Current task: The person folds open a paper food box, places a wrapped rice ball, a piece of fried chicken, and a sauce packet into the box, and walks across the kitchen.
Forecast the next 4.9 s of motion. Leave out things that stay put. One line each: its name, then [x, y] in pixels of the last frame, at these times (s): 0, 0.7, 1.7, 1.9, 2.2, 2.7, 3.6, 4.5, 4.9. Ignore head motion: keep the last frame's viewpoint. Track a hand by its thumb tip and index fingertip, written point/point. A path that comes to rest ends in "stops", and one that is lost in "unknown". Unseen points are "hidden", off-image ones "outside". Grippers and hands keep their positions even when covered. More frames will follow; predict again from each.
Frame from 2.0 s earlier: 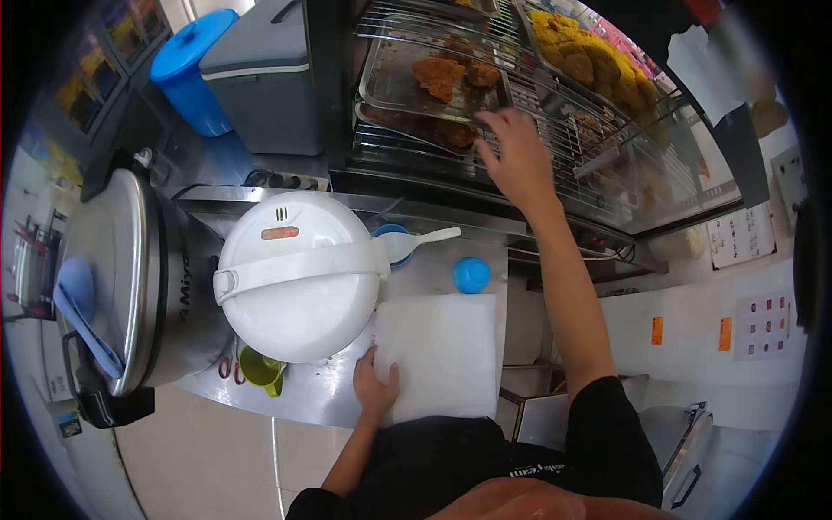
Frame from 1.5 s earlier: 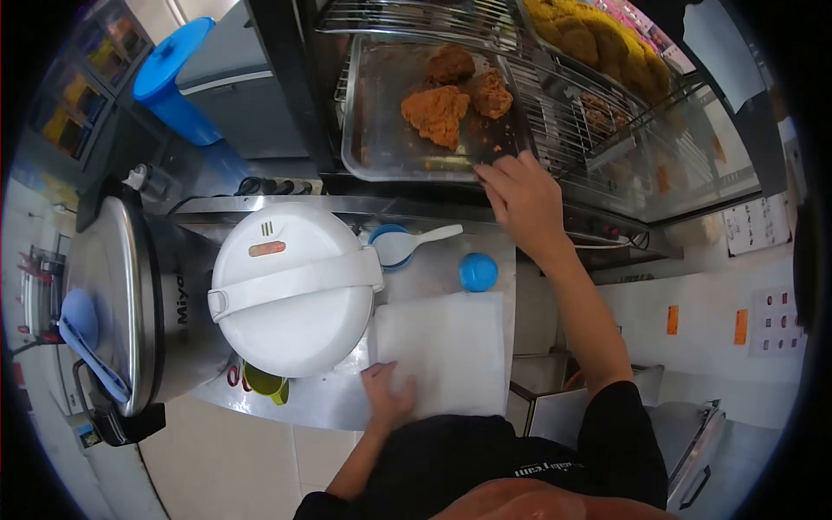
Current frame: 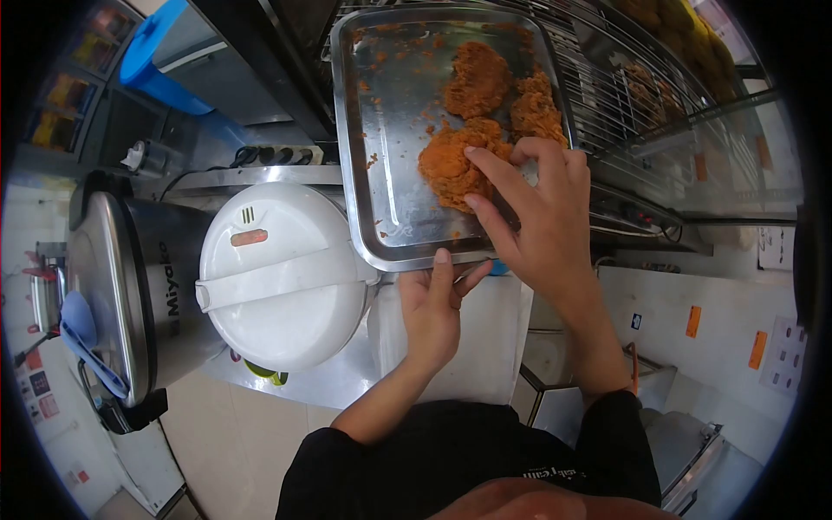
large fried chicken piece: [460, 164] [460, 159] [443, 27] stops
metal tray with fried chicken: [449, 138] [454, 131] [454, 22] stops
left hand: [440, 250]/[449, 226] [435, 239]/[441, 215] [441, 438]/[444, 419] [422, 457]/[417, 443] [389, 449]/[382, 439] [334, 456]/[331, 450] [312, 409]/[307, 402] [303, 414]/[304, 401] [234, 499]/[238, 461]
right hand: [480, 201]/[479, 155] [500, 199]/[503, 140] [510, 399]/[503, 377] [489, 395]/[478, 374] [443, 432]/[431, 414] [339, 486]/[329, 469] unknown

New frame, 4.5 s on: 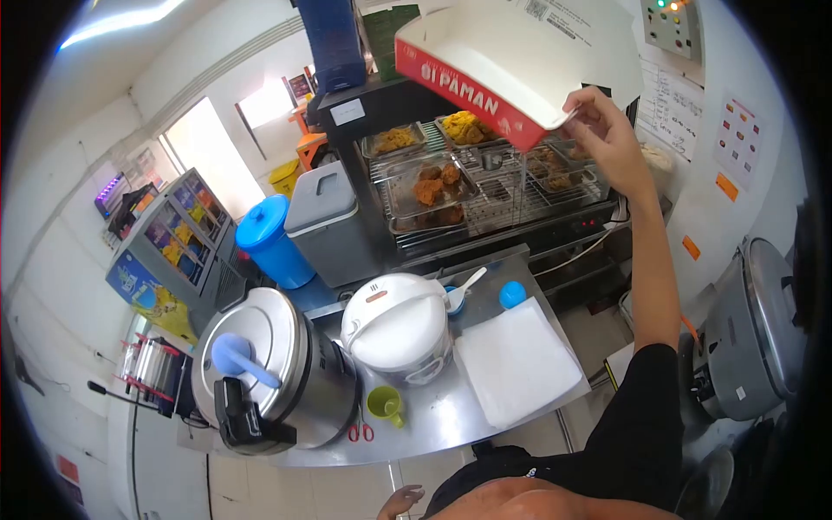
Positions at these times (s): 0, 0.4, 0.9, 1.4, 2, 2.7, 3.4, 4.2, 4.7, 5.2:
red and white paper food box: [487, 78] [394, 394] outside [485, 461] [550, 332] [500, 376] outside outside outside outside
sliding glass door with handle: [566, 162] [566, 162] [566, 162] [566, 162] [566, 162] [566, 162] [566, 162] [566, 162] [563, 165] [523, 163]
left hand: [421, 493]/[419, 489] [361, 504]/[367, 472] [351, 507]/[368, 488] [423, 453]/[431, 435] [491, 364]/[460, 341] [515, 391]/[508, 372] outside outside outside outside
right hand: [567, 123]/[565, 111] [483, 385]/[485, 371] [458, 496]/[442, 484] [532, 426]/[525, 406] [558, 305]/[558, 283] [531, 360]/[520, 337] [395, 502]/[387, 483] outside/[344, 494] [513, 217]/[525, 203] [490, 162]/[495, 159]

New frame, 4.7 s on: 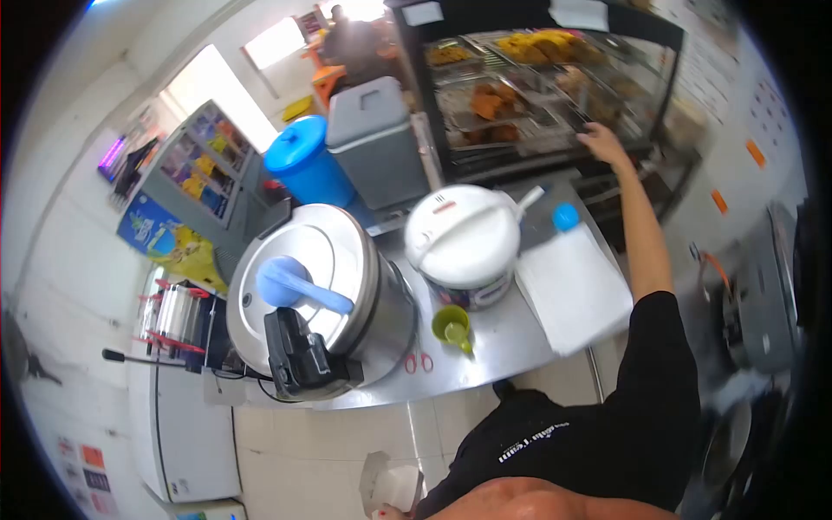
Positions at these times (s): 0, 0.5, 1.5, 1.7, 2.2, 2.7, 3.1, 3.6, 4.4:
red and white paper food box: [393, 486] [410, 483] [411, 509] outside [277, 490] [216, 485] [168, 405] [145, 311] [185, 203]
sliding glass door with handle: [618, 97] [565, 86] [502, 90] [466, 107] [121, 369] hidden hidden hidden hidden
left hand: [384, 494]/[376, 497] [404, 505]/[392, 512] outside outside [277, 505]/[272, 507] [217, 495]/[220, 501] [162, 417]/[169, 416] [142, 316]/[147, 314] [179, 202]/[184, 202]
right hand: [579, 137]/[587, 126] [550, 84]/[553, 82] [484, 113]/[500, 102] [447, 132]/[448, 121] [138, 351]/[139, 336] [138, 440]/[137, 442] [149, 383]/[150, 378] [150, 303]/[157, 302] [191, 203]/[196, 200]

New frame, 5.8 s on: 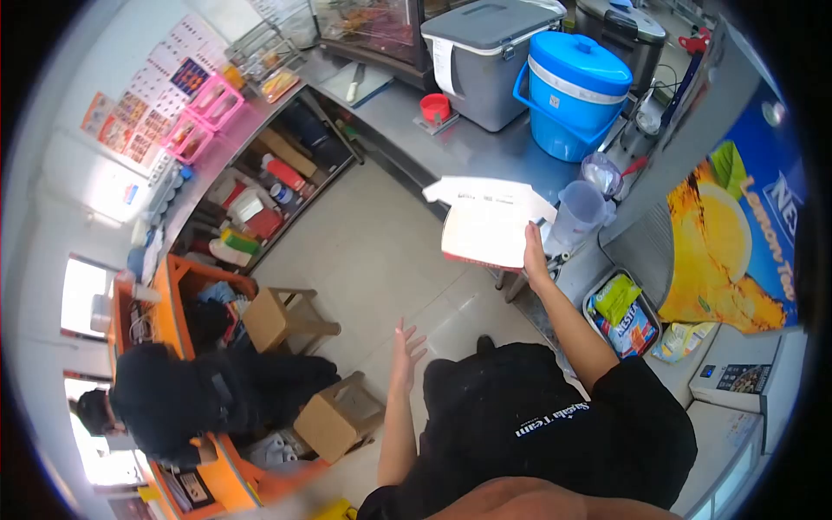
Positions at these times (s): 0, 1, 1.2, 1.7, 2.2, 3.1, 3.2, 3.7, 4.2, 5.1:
red and white paper food box: [487, 227] [492, 137] stops
wrapped white rice ball: hidden hidden [600, 80] [600, 80] [604, 85] [584, 48] [574, 45] [583, 17] [542, 98] [489, 162]
round blue bucket lid: [580, 62] [587, 49] outside [485, 22] stops
left hand: [396, 330]/[401, 321] [413, 115]/[429, 115] [449, 94]/[471, 93] [478, 67]/[496, 70] [485, 74]/[508, 75] [550, 30]/[558, 32] [562, 25]/[571, 31] outside [480, 65]/[485, 63] [470, 148]/[486, 130]
right hand: [530, 226]/[524, 220] [577, 25]/[586, 14] outside [555, 5]/[557, 1] [611, 83]/[598, 79] [578, 30]/[582, 43] [572, 24]/[578, 36] [583, 2]/[593, 4] [548, 59]/[553, 77] [493, 152]/[500, 143]

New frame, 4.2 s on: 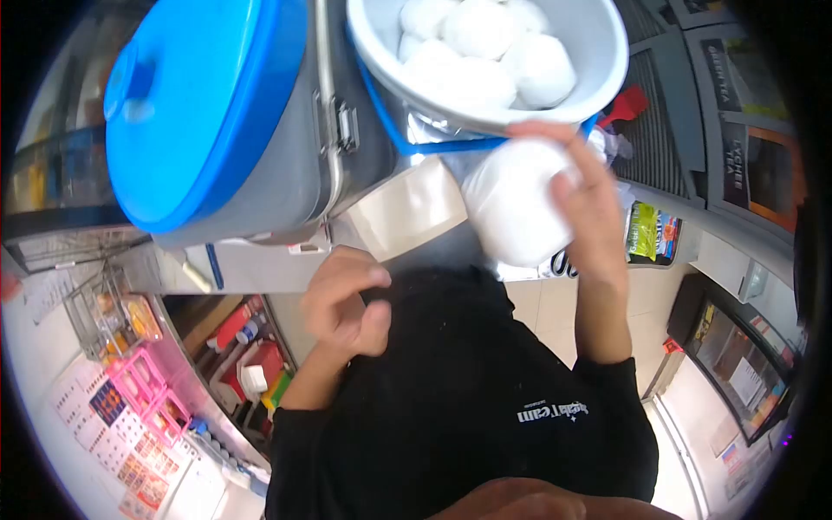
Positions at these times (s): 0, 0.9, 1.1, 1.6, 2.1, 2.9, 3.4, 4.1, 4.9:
red and white paper food box: [406, 208] [406, 208] [406, 208] [406, 208] [393, 218] [403, 202] [408, 217] [398, 260] [210, 349]
wrapped white rice ball: [523, 201] [415, 204] [412, 203] [411, 199] [411, 198] [411, 198] [411, 198] [417, 241] hidden
round blue bucket lid: [198, 104] [198, 104] [198, 104] [198, 104] [198, 104] [191, 96] outside [475, 5] [402, 34]
left hand: [386, 304]/[370, 265] [399, 240]/[385, 194] [411, 238]/[389, 194] [412, 230]/[393, 186] [347, 243]/[321, 222] [355, 220]/[357, 211] [351, 230]/[357, 215] [337, 278]/[345, 265] [215, 373]/[220, 366]
right hand: [553, 179]/[514, 130] [427, 217]/[416, 187] [422, 226]/[412, 187] [424, 222]/[411, 185] [374, 234]/[354, 177] [126, 77]/[109, 51] unknown

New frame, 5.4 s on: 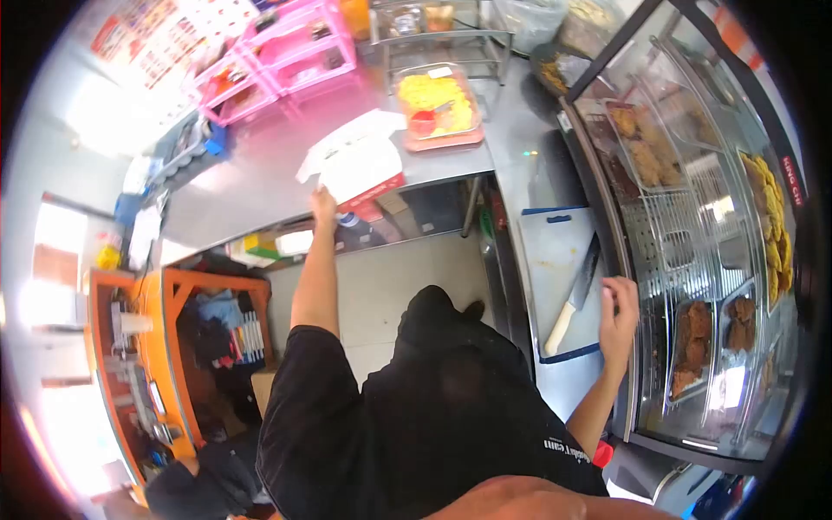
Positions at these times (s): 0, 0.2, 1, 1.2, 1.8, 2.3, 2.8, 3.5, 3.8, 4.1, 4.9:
red and white paper food box: [359, 166] [347, 153] [383, 139] stops
large fried chicken piece: hidden hidden hidden hidden hidden hidden hidden [717, 407] [695, 447] [677, 469] [680, 404]
curved sliding glass door with handle: [709, 344] [709, 344] [709, 344] [711, 340] [707, 217] [707, 217] [707, 217] [730, 230] [721, 316] [729, 357] [714, 350]
left hand: [325, 187]/[327, 191] [324, 176]/[321, 174] [378, 79]/[373, 77] [471, 76]/[465, 73] [625, 267]/[630, 257] [607, 265]/[611, 254] [649, 283]/[659, 272] [687, 329]/[723, 311] [687, 381]/[720, 386] [683, 417]/[711, 431] [676, 327]/[694, 325]
right hand: [607, 292]/[604, 284] [601, 267]/[601, 257] [708, 437]/[711, 457] [711, 406]/[723, 424] [699, 334]/[719, 323] [731, 352]/[740, 350] [733, 352]/[741, 351] [715, 418]/[720, 420] [688, 457]/[698, 460] [666, 473]/[678, 482] [665, 414]/[691, 417]

